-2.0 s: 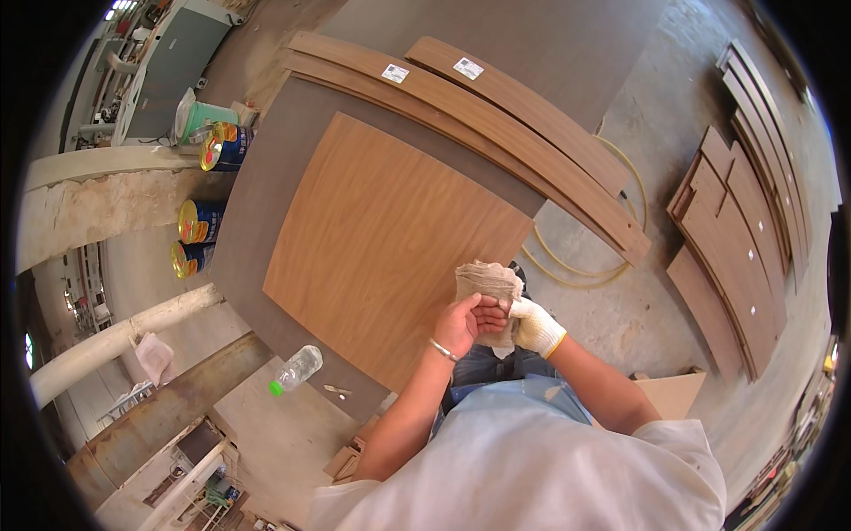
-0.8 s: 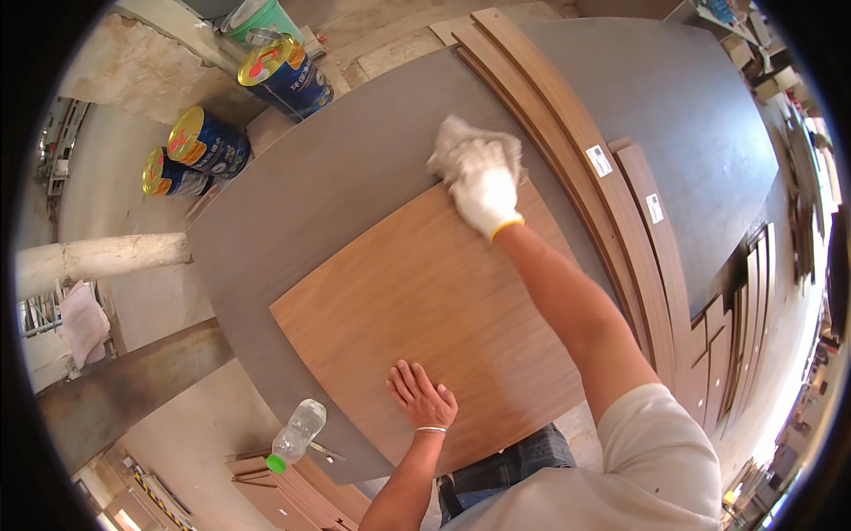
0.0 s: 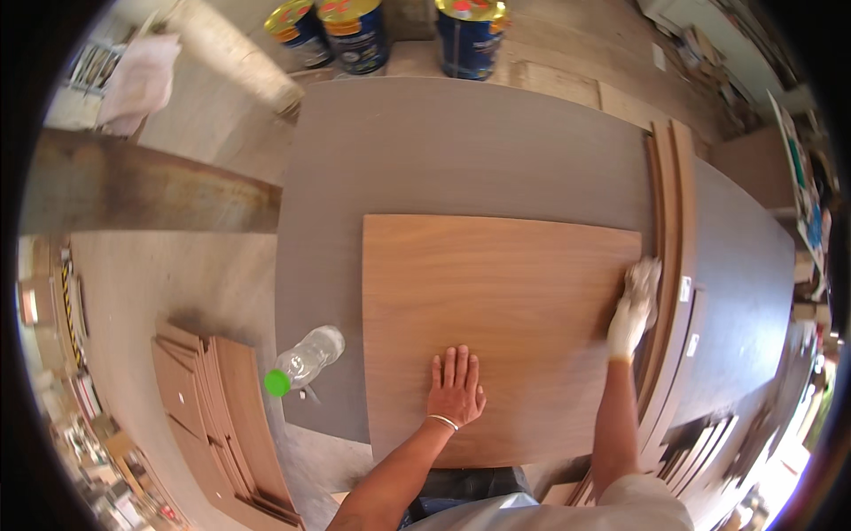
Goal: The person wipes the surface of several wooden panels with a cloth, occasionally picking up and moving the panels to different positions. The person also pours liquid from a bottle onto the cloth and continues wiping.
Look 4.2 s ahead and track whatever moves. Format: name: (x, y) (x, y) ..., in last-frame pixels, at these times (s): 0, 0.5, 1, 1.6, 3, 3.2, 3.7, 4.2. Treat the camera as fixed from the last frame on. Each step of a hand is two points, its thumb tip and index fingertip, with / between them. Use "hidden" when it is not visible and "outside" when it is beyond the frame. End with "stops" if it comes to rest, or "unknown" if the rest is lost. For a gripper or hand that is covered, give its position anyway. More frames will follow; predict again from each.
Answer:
beige wiping cloth: (644, 285) (376, 208) (394, 190) (641, 227) (411, 452) (409, 424) (400, 428) (421, 454)
left hand: (479, 387)/(471, 356) (484, 384)/(476, 359) (494, 379)/(489, 349) (507, 379)/(503, 346) (439, 341)/(436, 309) (457, 324)/(451, 286) unknown
right hand: (631, 293)/(646, 266) (364, 238)/(361, 216) (385, 216)/(380, 198) (630, 245)/(636, 216) (421, 471)/(404, 460) (410, 440)/(396, 429) (403, 440)/(389, 430) (438, 470)/(425, 463)

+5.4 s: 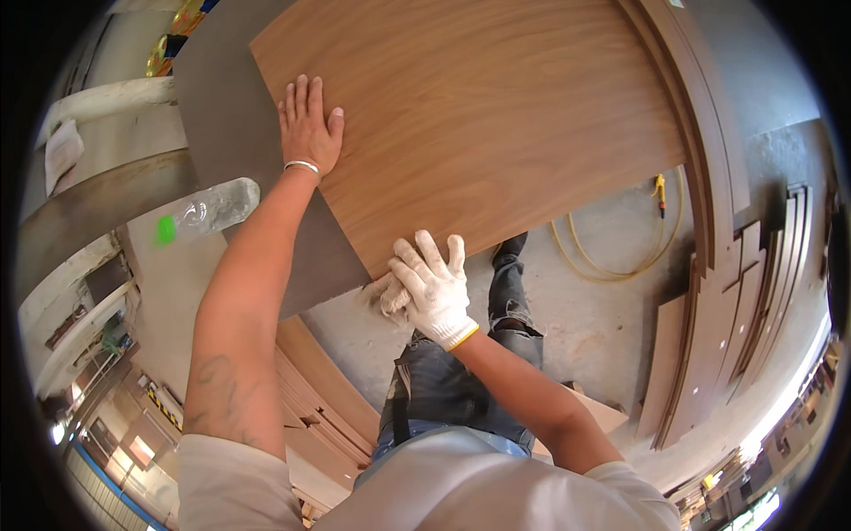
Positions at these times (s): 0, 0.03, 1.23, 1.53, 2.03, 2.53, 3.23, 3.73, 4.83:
beige wiping cloth: (390, 295) (390, 294) (423, 334) (424, 355) (398, 349) (393, 372) (414, 381) (434, 369) (515, 303)
wide wooden panel: (465, 106) (465, 106) (465, 106) (465, 106) (465, 106) (465, 106) (465, 106) (465, 106) (469, 69)
left hand: (336, 107)/(316, 76) (335, 107)/(314, 77) (368, 329)/(382, 305) (375, 372)/(400, 327) (376, 384)/(392, 336) (351, 370)/(372, 348) (365, 373)/(375, 351) (440, 426)/(444, 406) (407, 278)/(404, 251)
right hand: (399, 292)/(397, 263) (398, 293)/(396, 263) (489, 319)/(466, 292) (529, 310)/(488, 295) (487, 331)/(409, 336) (470, 312)/(471, 290) (426, 373)/(419, 359) (459, 382)/(447, 345) (538, 311)/(536, 293)

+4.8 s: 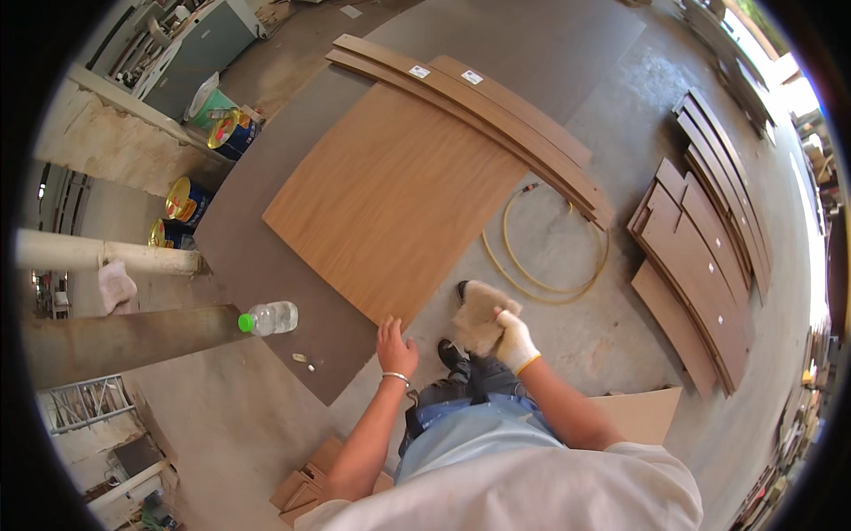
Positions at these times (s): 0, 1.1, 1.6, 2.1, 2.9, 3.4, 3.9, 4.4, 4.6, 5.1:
beige wiping cloth: (481, 317) (433, 273) (505, 182) (406, 117) (438, 132) (411, 314) (445, 269) (510, 179) (449, 277) (509, 204)
wide wooden panel: (392, 199) (380, 221) stops
left hand: (408, 337)/(399, 320) (384, 267)/(368, 249) (388, 264)/(371, 245) (398, 268)/(379, 247) (396, 264)/(380, 242) (382, 269)/(369, 245) (397, 377)/(371, 357) (405, 378)/(380, 350) (405, 388)/(380, 359) (403, 392)/(380, 363)
right hand: (497, 312)/(492, 305) (420, 302)/(414, 279) (483, 214)/(489, 190) (390, 140)/(393, 124) (431, 162)/(425, 143) (419, 350)/(402, 332) (441, 297)/(431, 281) (510, 211)/(500, 190) (450, 306)/(438, 291) (505, 240)/(492, 225)

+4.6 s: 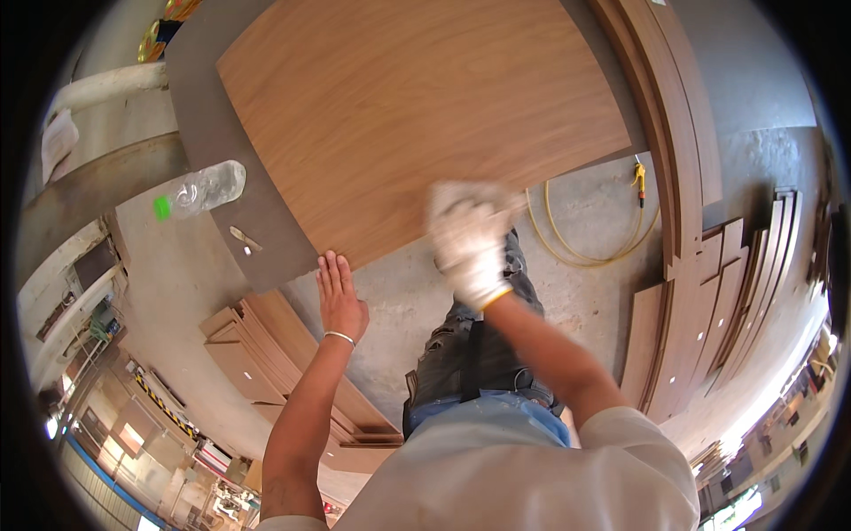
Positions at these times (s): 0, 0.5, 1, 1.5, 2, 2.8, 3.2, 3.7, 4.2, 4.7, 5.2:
beige wiping cloth: (471, 212) (614, 166) (606, 195) (699, 102) (720, 146) stops
wide wooden panel: (419, 106) (419, 106) (398, 70) (410, 60) (426, 135) (302, 27) outside (244, 184) (197, 304) (274, 357) (268, 352)
left hand: (353, 298)/(337, 256) (349, 301)/(335, 259) (464, 233)/(472, 186) (453, 198)/(462, 157) (475, 286)/(482, 247) unknown
right hand: (451, 237)/(446, 212) (565, 197)/(562, 168) (634, 197)/(631, 177) (686, 133)/(696, 92) (675, 144)/(665, 109) unknown

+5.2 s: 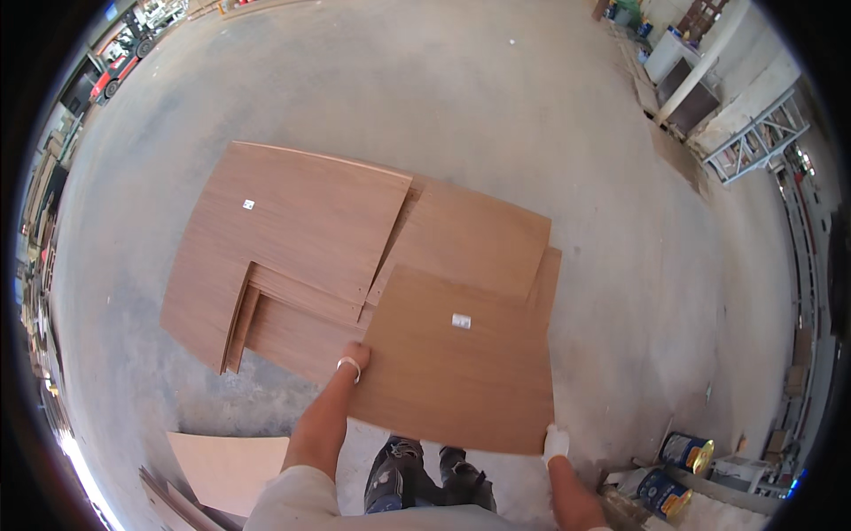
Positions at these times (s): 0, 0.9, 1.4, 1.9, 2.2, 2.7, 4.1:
wide wooden panel: (456, 361) (478, 278) stops
left hand: (371, 347)/(367, 348) (380, 330)/(374, 318) (436, 469)/(435, 465) (438, 522)/(436, 516) outside outside outside
right hand: (553, 427)/(550, 434) (494, 404)/(496, 398) (429, 513)/(433, 503) outside outside outside outside

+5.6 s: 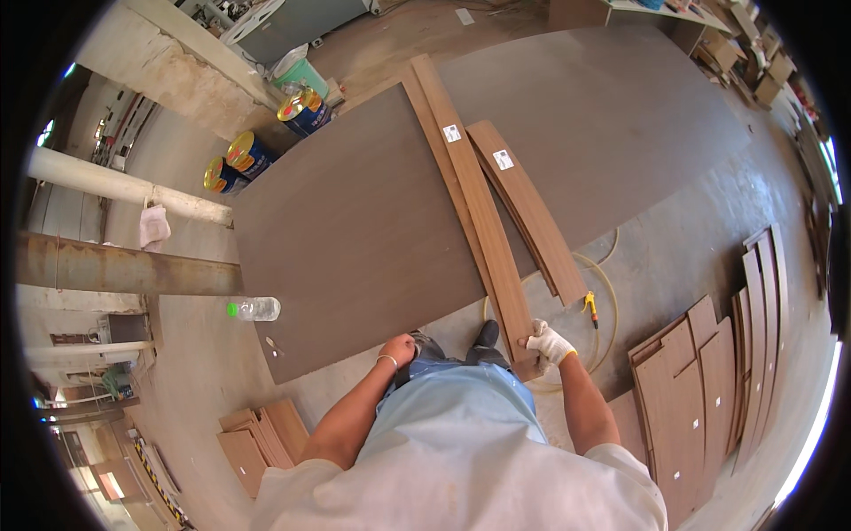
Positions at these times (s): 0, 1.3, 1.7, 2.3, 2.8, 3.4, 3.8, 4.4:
beige wiping cloth: (535, 345) (596, 430) (614, 381) (681, 339) (618, 282) (522, 247) (534, 234) (434, 269)
stack of long wooden strips: (479, 206) (460, 302) (424, 312) (455, 342) (395, 365) (341, 345) (336, 331) (320, 331)
left hand: (411, 341)/(414, 341) (475, 330)/(499, 305) (453, 320)/(467, 302) (502, 338)/(503, 327) (443, 363)/(441, 341) (368, 364)/(365, 342) (361, 361)/(359, 341) (410, 304)/(414, 306)
right hand: (521, 343)/(521, 325) (592, 437)/(583, 422) (611, 390)/(601, 374) (676, 361)/(663, 347) (630, 303)/(615, 293) (561, 237)/(555, 234) (570, 226)/(571, 212) (485, 265)/(485, 252)

